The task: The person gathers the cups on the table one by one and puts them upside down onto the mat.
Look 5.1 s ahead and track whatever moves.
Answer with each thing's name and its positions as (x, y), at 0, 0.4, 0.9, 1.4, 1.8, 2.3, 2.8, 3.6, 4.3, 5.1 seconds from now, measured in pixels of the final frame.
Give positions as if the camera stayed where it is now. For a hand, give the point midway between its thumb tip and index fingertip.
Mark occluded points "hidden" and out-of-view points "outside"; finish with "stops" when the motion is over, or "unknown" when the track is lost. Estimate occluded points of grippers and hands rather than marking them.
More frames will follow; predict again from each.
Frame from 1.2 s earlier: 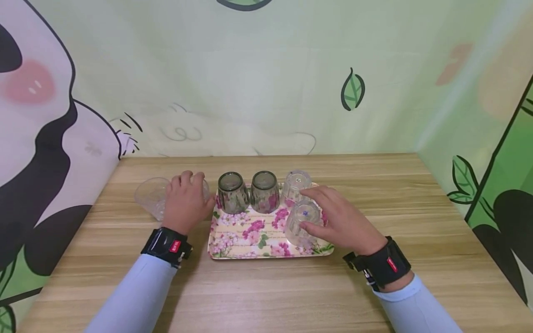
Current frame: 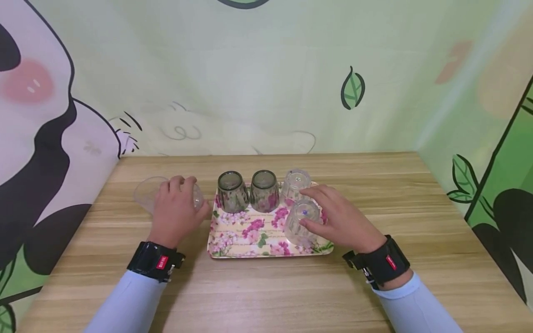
clear glass cup: (191, 196) (186, 198) (193, 202) (207, 203) (221, 206) (240, 208) (262, 213) (274, 215) (281, 218) (278, 217)
left hand: (202, 189) (197, 189) (202, 192) (208, 192) (217, 193) (235, 196) (253, 199) (265, 202) (273, 205) (270, 203)

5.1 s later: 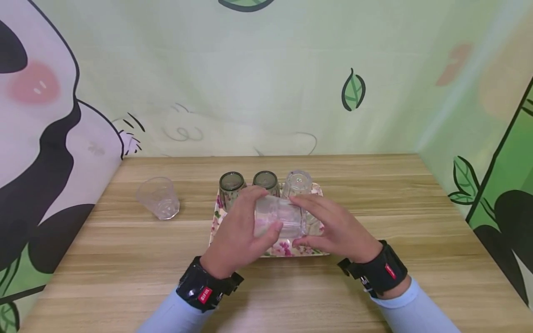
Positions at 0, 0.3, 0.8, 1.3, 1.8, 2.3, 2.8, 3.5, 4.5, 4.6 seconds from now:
left hand: (271, 203) (269, 203) (265, 202) (264, 207) (261, 201) (256, 198) stops
right hand: (288, 218) (288, 218) (288, 216) (289, 214) (284, 211) (277, 207) (270, 208) (264, 213) stops

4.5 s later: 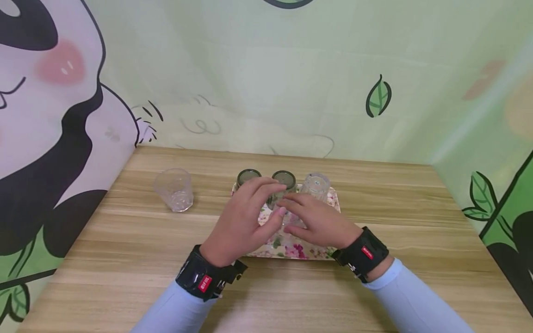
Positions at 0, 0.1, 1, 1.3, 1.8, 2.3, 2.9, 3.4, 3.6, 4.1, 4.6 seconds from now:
left hand: (280, 196) (280, 196) (281, 197) (281, 197) (282, 196) (282, 196) (282, 197) (281, 197) (280, 197) (274, 193) (254, 186)
right hand: (277, 212) (276, 212) (285, 206) (292, 202) (301, 199) (308, 199) (309, 200) stops

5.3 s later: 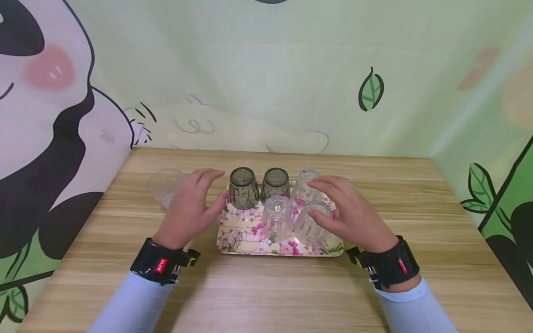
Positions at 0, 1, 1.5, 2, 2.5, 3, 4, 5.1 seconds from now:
clear glass cup: (167, 189) (167, 189) (167, 189) (167, 189) (167, 189) (167, 189) (173, 186) (179, 187)
left hand: (226, 181) (208, 178) (202, 175) (197, 175) (196, 175) (191, 175) (189, 177) (187, 178)

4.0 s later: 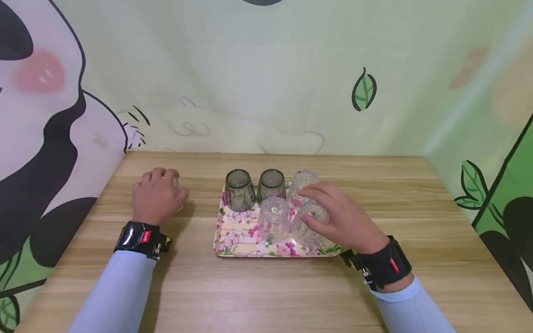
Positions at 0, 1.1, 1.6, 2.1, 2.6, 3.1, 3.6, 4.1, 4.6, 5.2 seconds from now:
clear glass cup: (167, 190) (171, 191) (176, 193) (183, 190) (188, 181) (195, 183) (210, 191) (225, 196) (242, 200) (273, 213)
left hand: (184, 180) (182, 181) (181, 180) (178, 178) (179, 172) (184, 174) (196, 180) (209, 184) (224, 188) (251, 200)

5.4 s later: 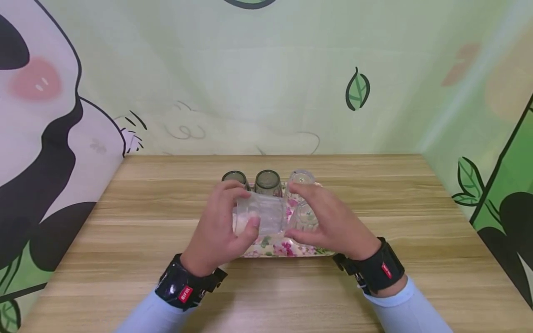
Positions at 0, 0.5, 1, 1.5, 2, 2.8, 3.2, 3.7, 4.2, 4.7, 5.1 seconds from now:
clear glass cup: (260, 215) (266, 217) (271, 218) (269, 219) (270, 217) (267, 217) (266, 216) (261, 209) (246, 206) (239, 209) (237, 214)
left hand: (251, 203) (256, 206) (260, 207) (259, 208) (256, 203) (239, 199) (238, 198) (231, 193) (216, 184) stops
right hand: (282, 207) (280, 214) (274, 218) (273, 219) (277, 216) (275, 216) (276, 215) (260, 205) (243, 203) (230, 206) (227, 212)

